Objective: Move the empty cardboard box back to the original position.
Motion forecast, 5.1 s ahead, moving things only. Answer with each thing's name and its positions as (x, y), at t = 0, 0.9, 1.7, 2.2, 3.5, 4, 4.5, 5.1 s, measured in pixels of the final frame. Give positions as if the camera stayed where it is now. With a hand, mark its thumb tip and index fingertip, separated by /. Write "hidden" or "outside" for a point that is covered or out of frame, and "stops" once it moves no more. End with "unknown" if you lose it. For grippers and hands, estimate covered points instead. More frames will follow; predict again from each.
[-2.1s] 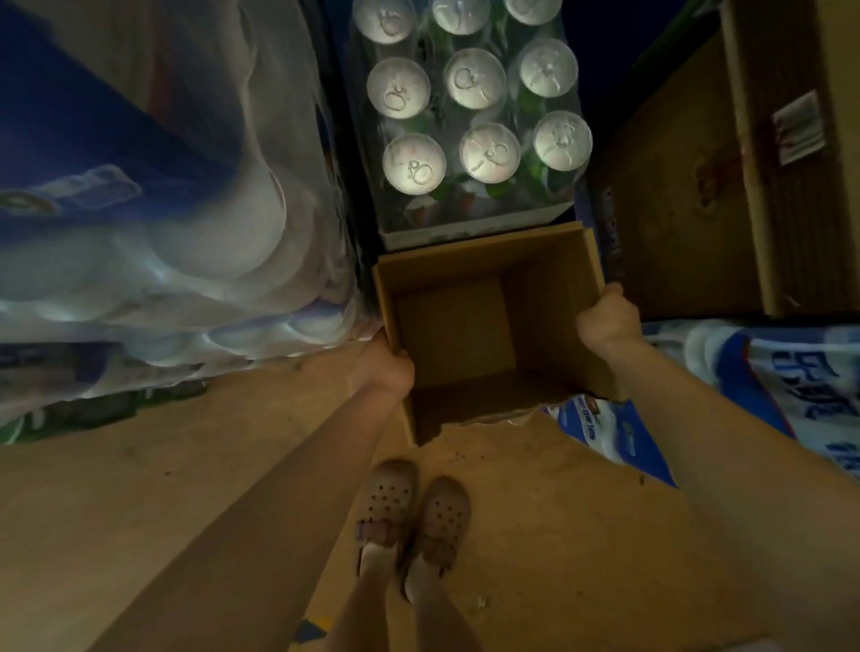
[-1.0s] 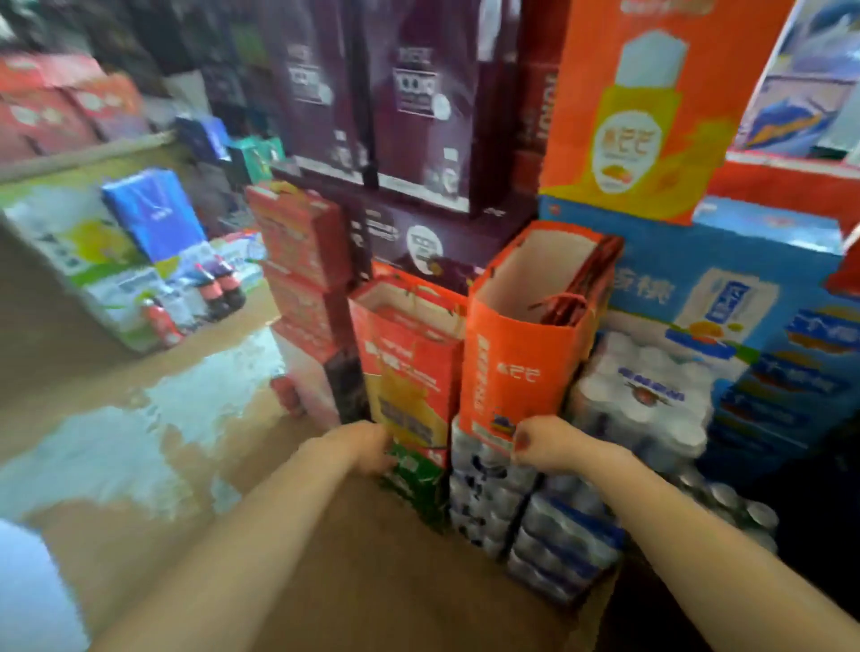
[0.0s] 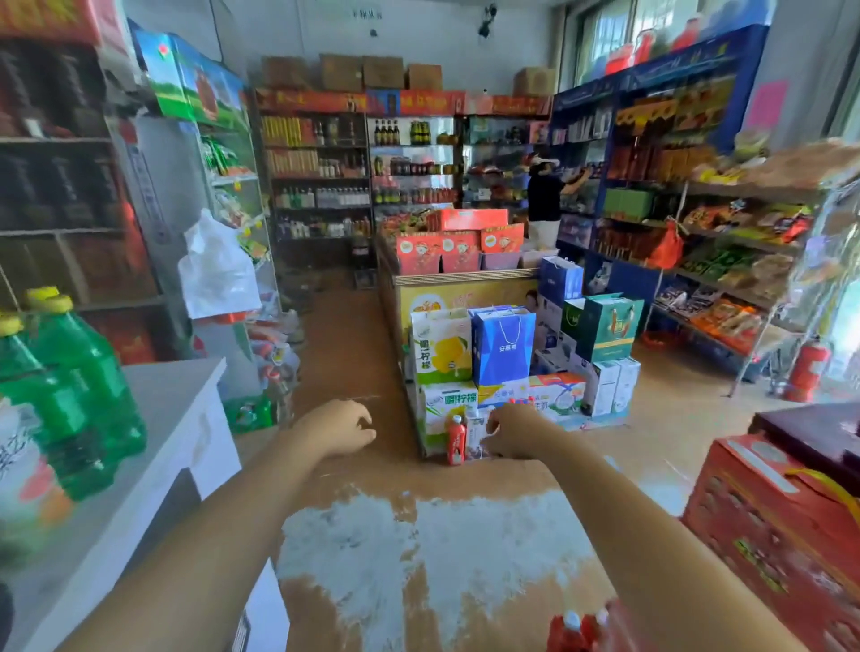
left hand: (376, 431)/(370, 422) (321, 274)/(316, 280) (320, 242)/(317, 245) (315, 227)/(313, 228) (303, 225)/(300, 227) (296, 237)/(295, 240) (291, 256)/(288, 261) (295, 280)/(293, 286)
right hand: (484, 436)/(494, 443) (370, 262)/(375, 268) (345, 235)/(349, 237) (338, 221)/(342, 223) (319, 219)/(320, 221) (306, 229)/(307, 231) (297, 246)/(297, 249) (298, 273)/(297, 275)

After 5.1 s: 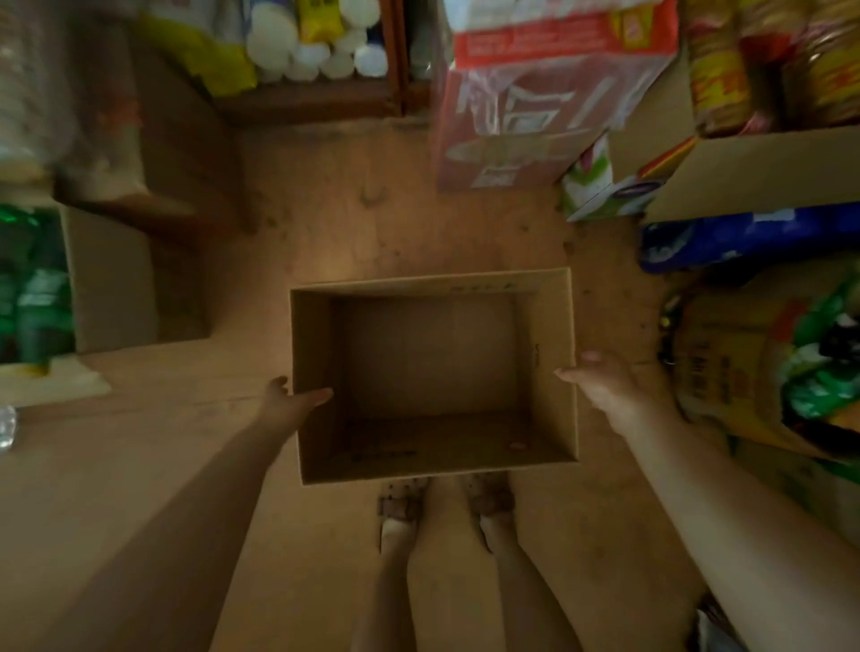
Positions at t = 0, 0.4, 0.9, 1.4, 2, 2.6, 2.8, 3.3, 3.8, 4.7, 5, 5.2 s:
large empty cardboard box with black lettering: (433, 375) (437, 376) (442, 374) (353, 410) hidden hidden hidden hidden hidden hidden hidden hidden
left hand: (332, 391)/(290, 380) (322, 383)/(310, 374) (309, 391)/(299, 383) (55, 529)/(68, 508) unknown
right hand: (553, 368)/(587, 350) (547, 364)/(562, 354) (564, 357)/(577, 347) (573, 324)/(583, 292) unknown

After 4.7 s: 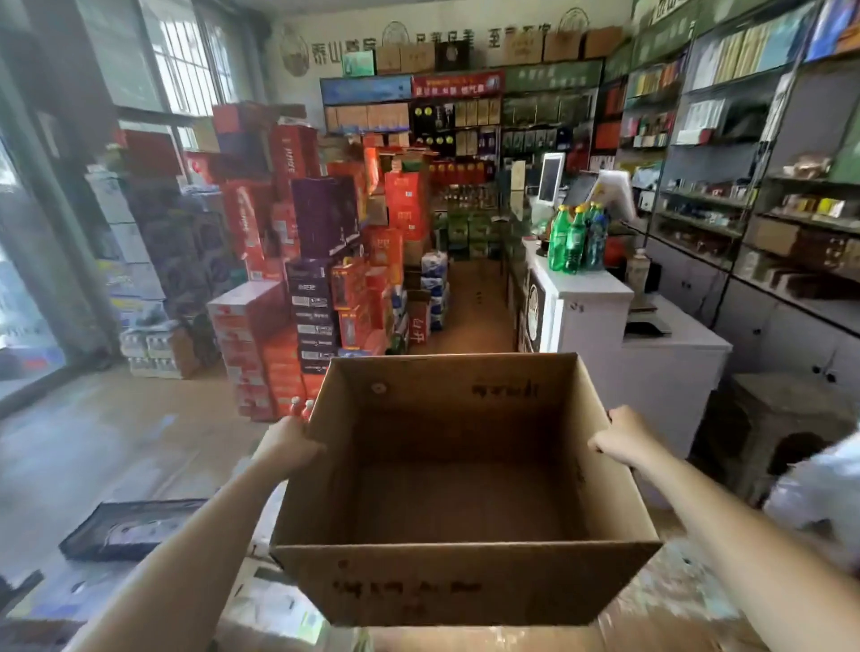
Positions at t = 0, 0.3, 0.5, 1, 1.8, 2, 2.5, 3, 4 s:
large empty cardboard box with black lettering: (461, 481) (453, 353) (460, 317) (461, 273) (466, 259) (469, 255) (473, 257) (477, 273) (472, 301)
left hand: (324, 450)/(316, 442) (366, 330)/(360, 332) (390, 299)/(384, 299) (411, 264)/(409, 263) (434, 253)/(432, 252) (440, 250)/(439, 250) (448, 254)/(449, 254) (453, 270)/(454, 270) (452, 298)/(447, 299)
right hand: (594, 447)/(603, 441) (541, 335)/(549, 333) (535, 302)/(542, 299) (512, 260)/(515, 258) (500, 250)/(500, 251) (501, 248)/(501, 248) (500, 254)/(503, 256) (500, 272)/(500, 273) (491, 302)/(496, 305)

